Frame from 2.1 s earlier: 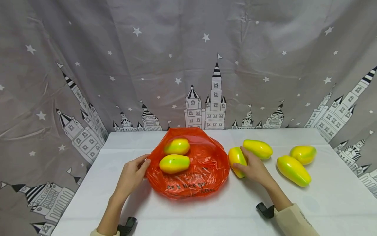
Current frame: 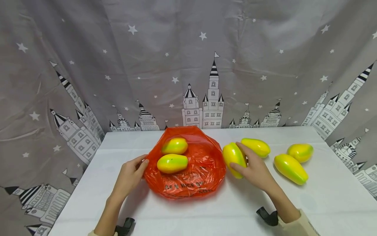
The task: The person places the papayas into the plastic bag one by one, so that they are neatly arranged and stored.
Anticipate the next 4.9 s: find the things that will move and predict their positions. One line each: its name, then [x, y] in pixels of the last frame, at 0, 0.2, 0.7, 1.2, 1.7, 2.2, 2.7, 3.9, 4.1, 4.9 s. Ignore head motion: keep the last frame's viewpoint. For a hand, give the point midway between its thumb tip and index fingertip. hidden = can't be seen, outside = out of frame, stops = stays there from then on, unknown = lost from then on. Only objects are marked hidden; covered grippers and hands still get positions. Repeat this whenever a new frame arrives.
yellow-green papaya: [235, 161] [233, 160] [228, 161] [224, 162] [217, 164] [206, 167] [195, 171] [177, 176] [175, 177] [174, 181]
right hand: [225, 153] [223, 153] [218, 154] [214, 156] [206, 159] [194, 163] [184, 168] [169, 174] [168, 175] [165, 178]

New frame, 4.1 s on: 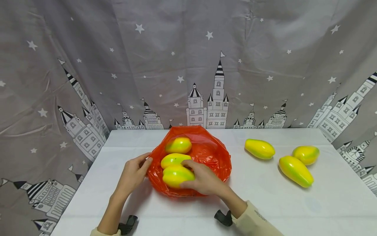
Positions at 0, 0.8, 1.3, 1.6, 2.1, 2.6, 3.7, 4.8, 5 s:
right hand: [172, 174] [169, 177] [169, 177] [168, 177] [168, 178] [172, 175] [198, 179] [230, 183] [238, 180]

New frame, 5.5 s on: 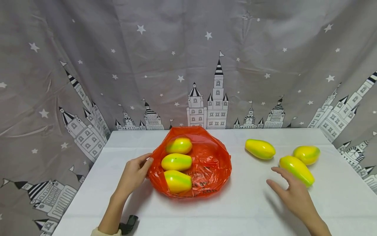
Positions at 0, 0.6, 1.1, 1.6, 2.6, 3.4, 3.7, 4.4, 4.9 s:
yellow-green papaya: [297, 170] [297, 170] [295, 170] [295, 171] [295, 171] [288, 170] [283, 168] [262, 168] [251, 165]
right hand: [262, 175] [280, 166] [286, 164] [285, 166] [286, 166] [277, 166] [272, 165] [252, 164] [239, 160]

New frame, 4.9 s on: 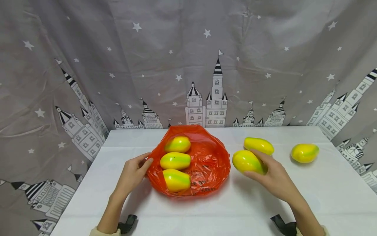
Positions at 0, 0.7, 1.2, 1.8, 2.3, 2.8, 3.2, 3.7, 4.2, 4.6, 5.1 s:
yellow-green papaya: [250, 164] [229, 163] [215, 162] [204, 154] [200, 151] stops
right hand: [238, 159] [218, 160] [204, 160] [193, 153] [190, 149] [191, 149] [191, 148] [191, 145] [191, 144] [190, 144] [188, 147]

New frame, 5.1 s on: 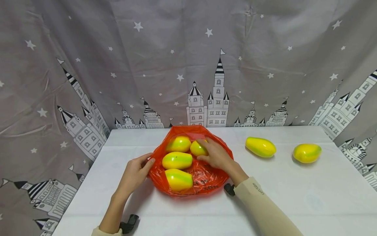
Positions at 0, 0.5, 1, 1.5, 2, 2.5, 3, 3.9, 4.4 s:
right hand: [189, 147] [192, 146] [192, 145] [189, 146] [192, 147] [203, 149] [220, 149] [243, 147] [248, 146]

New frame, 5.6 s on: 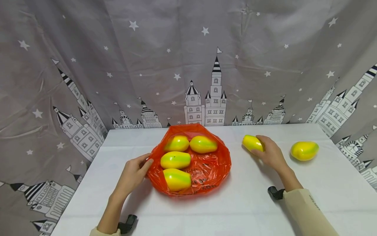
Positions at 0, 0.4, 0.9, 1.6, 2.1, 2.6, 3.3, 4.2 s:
yellow-green papaya: [256, 145] [256, 145] [256, 146] [256, 147] [255, 148] [252, 147] [248, 147] [236, 154]
right hand: [247, 143] [248, 143] [248, 144] [248, 145] [248, 147] [246, 146] [240, 146] [229, 152]

